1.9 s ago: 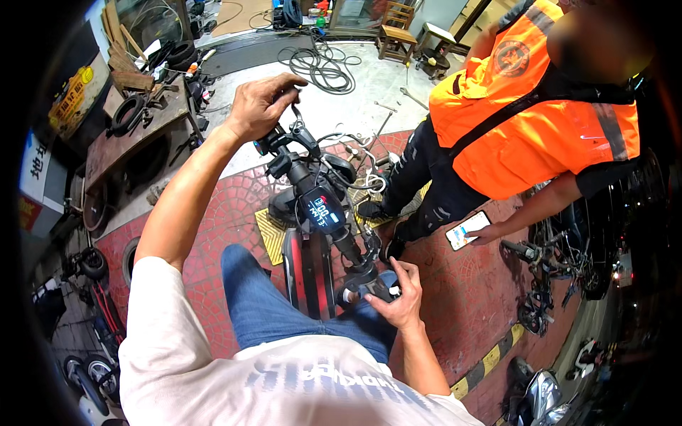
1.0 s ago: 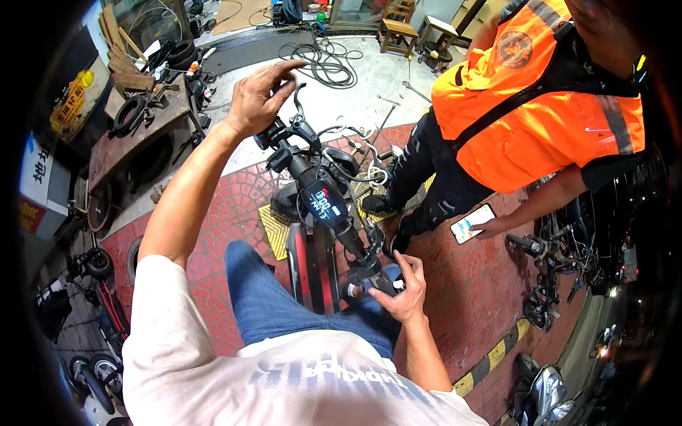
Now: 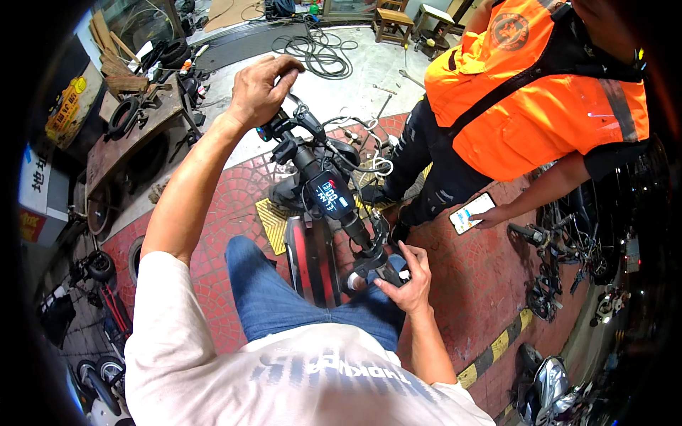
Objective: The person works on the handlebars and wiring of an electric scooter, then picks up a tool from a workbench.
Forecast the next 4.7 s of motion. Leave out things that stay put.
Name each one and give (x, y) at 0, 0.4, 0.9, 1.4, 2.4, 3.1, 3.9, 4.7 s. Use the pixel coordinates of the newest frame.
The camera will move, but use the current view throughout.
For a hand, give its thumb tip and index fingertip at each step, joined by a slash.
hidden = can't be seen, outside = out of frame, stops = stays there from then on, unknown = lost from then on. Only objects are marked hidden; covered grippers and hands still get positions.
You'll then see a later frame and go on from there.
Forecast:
black and red electric scooter: (321, 209) (331, 207) (343, 207) (338, 208) (310, 210) (312, 212) (312, 209) (294, 203)
small white-tipped cylinder: (404, 275) (411, 272) (419, 270) (416, 270) (385, 169) (376, 180) (378, 179) (356, 178)
left hand: (294, 72)/(297, 67) (314, 74)/(316, 63) (327, 68)/(329, 55) (311, 64)/(313, 52) (283, 75)/(289, 66) (279, 73)/(279, 66) (284, 69)/(288, 61) (249, 71)/(252, 58)
right hand: (377, 282)/(402, 243) (387, 276)/(406, 249) (395, 273)/(414, 250) (392, 273)/(412, 250) (357, 162)/(374, 156) (354, 169)/(364, 162) (356, 167)/(367, 163) (343, 175)/(356, 172)

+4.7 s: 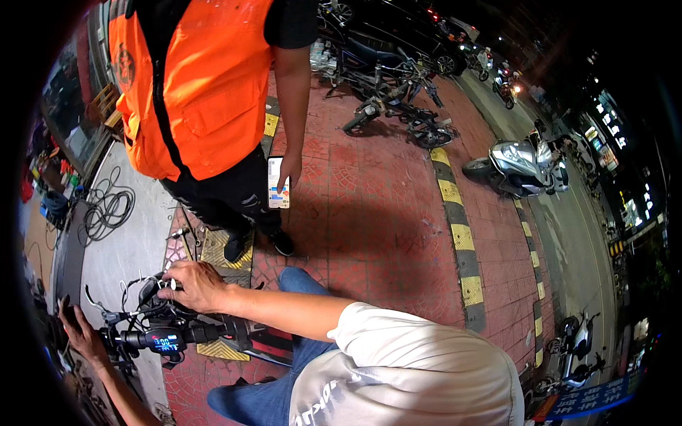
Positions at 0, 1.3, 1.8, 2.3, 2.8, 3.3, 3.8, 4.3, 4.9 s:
black and red electric scooter: (186, 335) (183, 338) (177, 339) (180, 337) (180, 334) (169, 346) stops
small white-tipped cylinder: (173, 284) (174, 278) (174, 274) (175, 276) (175, 277) (275, 304) (270, 311) (273, 309) (274, 305)
left hand: (72, 306)/(65, 296) (78, 302)/(72, 281) (77, 298)/(71, 278) (78, 299)/(74, 285) (77, 298)/(72, 280) (79, 301)/(75, 286) (83, 305)/(80, 291) stops
right hand: (162, 296)/(169, 279) (158, 291)/(164, 274) (158, 288)/(170, 273) (159, 292)/(175, 275) (163, 290)/(170, 271) (257, 309)/(247, 289) (258, 329)/(251, 288) (261, 327)/(255, 285) (262, 325)/(256, 284)

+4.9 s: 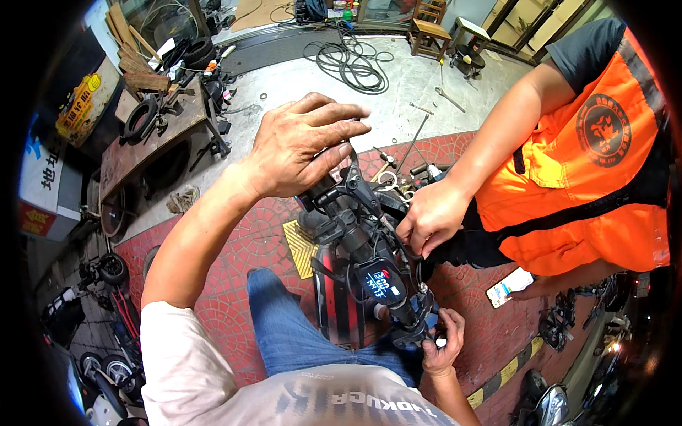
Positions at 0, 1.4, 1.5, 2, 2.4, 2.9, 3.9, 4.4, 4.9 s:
black and red electric scooter: (362, 272) (367, 277) (368, 279) (368, 278) (365, 276) (374, 279) (361, 280) stops
left hand: (351, 146)/(355, 134) (295, 102)/(324, 119) (291, 100)/(341, 116) (285, 103)/(337, 115) (284, 106)/(342, 113) (293, 104)/(340, 109) (288, 115)/(336, 108) stops

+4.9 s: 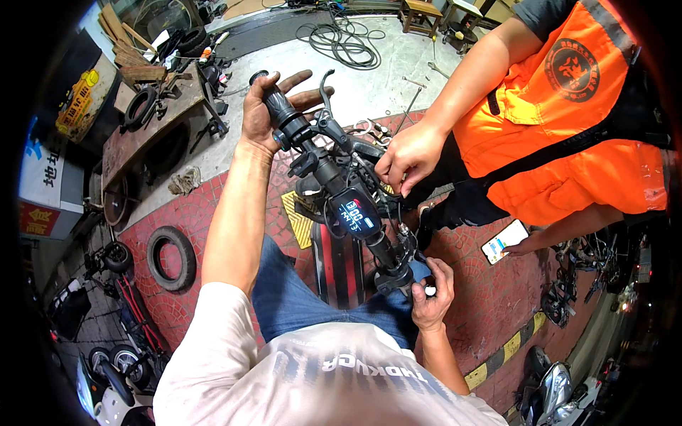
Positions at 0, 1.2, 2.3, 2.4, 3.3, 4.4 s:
black and red electric scooter: (345, 222) (349, 223) (348, 223) (346, 220) (373, 191) (373, 194)
small white-tipped cylinder: (429, 291) (433, 289) (426, 294) (427, 296) (452, 265) (444, 254)
left hand: (272, 73)/(316, 73) (274, 76)/(317, 72) (298, 95)/(322, 88) (299, 95)/(325, 87) (371, 98)/(382, 87) (366, 83)/(379, 70)
right hand: (413, 284)/(430, 261) (417, 283)/(433, 260) (405, 292)/(428, 262) (399, 298)/(429, 263) (434, 273)/(453, 238) (428, 264)/(445, 229)

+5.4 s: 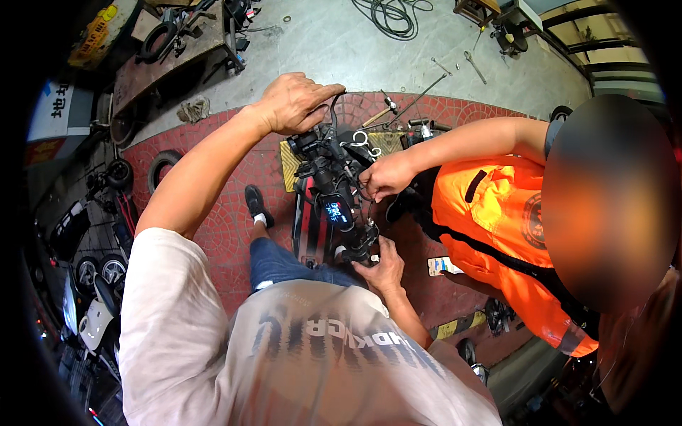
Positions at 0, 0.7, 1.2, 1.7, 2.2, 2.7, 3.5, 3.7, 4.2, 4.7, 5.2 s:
black and red electric scooter: (325, 208) (315, 172) (306, 179) (311, 199) (319, 203) (310, 200) (277, 135) (271, 112) (298, 70) (301, 23) outside
small white-tipped cylinder: (374, 258) (383, 230) (384, 240) (401, 257) (406, 255) (419, 220) (443, 141) (449, 118) hidden hidden hidden
left hand: (325, 107)/(342, 88) (293, 70)/(299, 52) (287, 75)/(288, 59) (282, 98)/(283, 81) (288, 102)/(287, 86) (238, 123)/(236, 108) (197, 101)/(199, 95) (205, 81)/(205, 76) (228, 38)/(224, 38) outside outside
right hand: (357, 262)/(378, 234) (363, 233)/(384, 199) (359, 238)/(387, 209) (390, 245)/(392, 244) (396, 244)/(394, 248) (422, 216)/(413, 218) (423, 136)/(412, 142) (435, 99)/(427, 108) (469, 60)/(469, 68) outside/(471, 7) outside

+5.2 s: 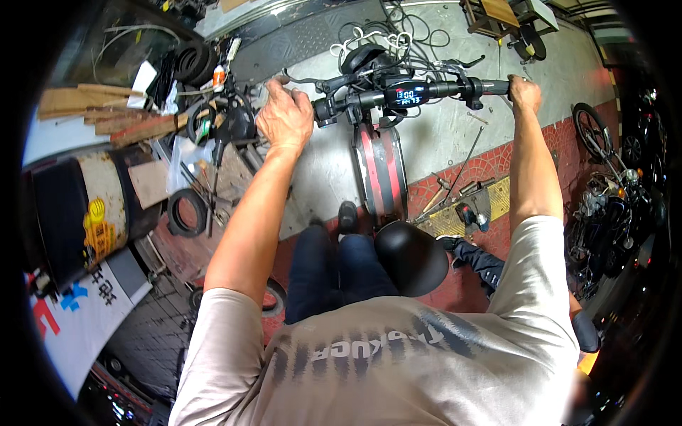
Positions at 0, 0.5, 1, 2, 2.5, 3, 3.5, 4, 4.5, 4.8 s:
black and red electric scooter: (382, 138) (398, 81) (415, 83) (357, 117) (338, 123) (345, 116) (350, 111) (350, 109) (354, 108) (359, 99)
small white-tipped cylinder: hidden hidden (500, 161) (311, 169) (243, 179) (240, 178) (240, 178) (240, 178) (240, 178) hidden
small dark hand tool: hidden hidden hidden hidden hidden (227, 209) (227, 209) (228, 203) (231, 197) (246, 186)
left hand: (296, 90)/(282, 80) (327, 24)/(324, 12) (354, 23)/(359, 16) (350, 33)/(348, 26) (315, 28)/(318, 24) (309, 25)/(306, 17) (303, 24)/(302, 17) (303, 20)/(299, 12) (303, 20)/(301, 13) (294, 28)/(295, 26)
right hand: (511, 77)/(515, 83) (515, 92)/(518, 104) (503, 141)/(496, 157) (208, 149)/(207, 150) (234, 176)/(234, 179) (231, 193)/(232, 196) (225, 184)/(228, 190) (228, 186)/(229, 191) (232, 183)/(229, 190) (253, 175)/(252, 178)

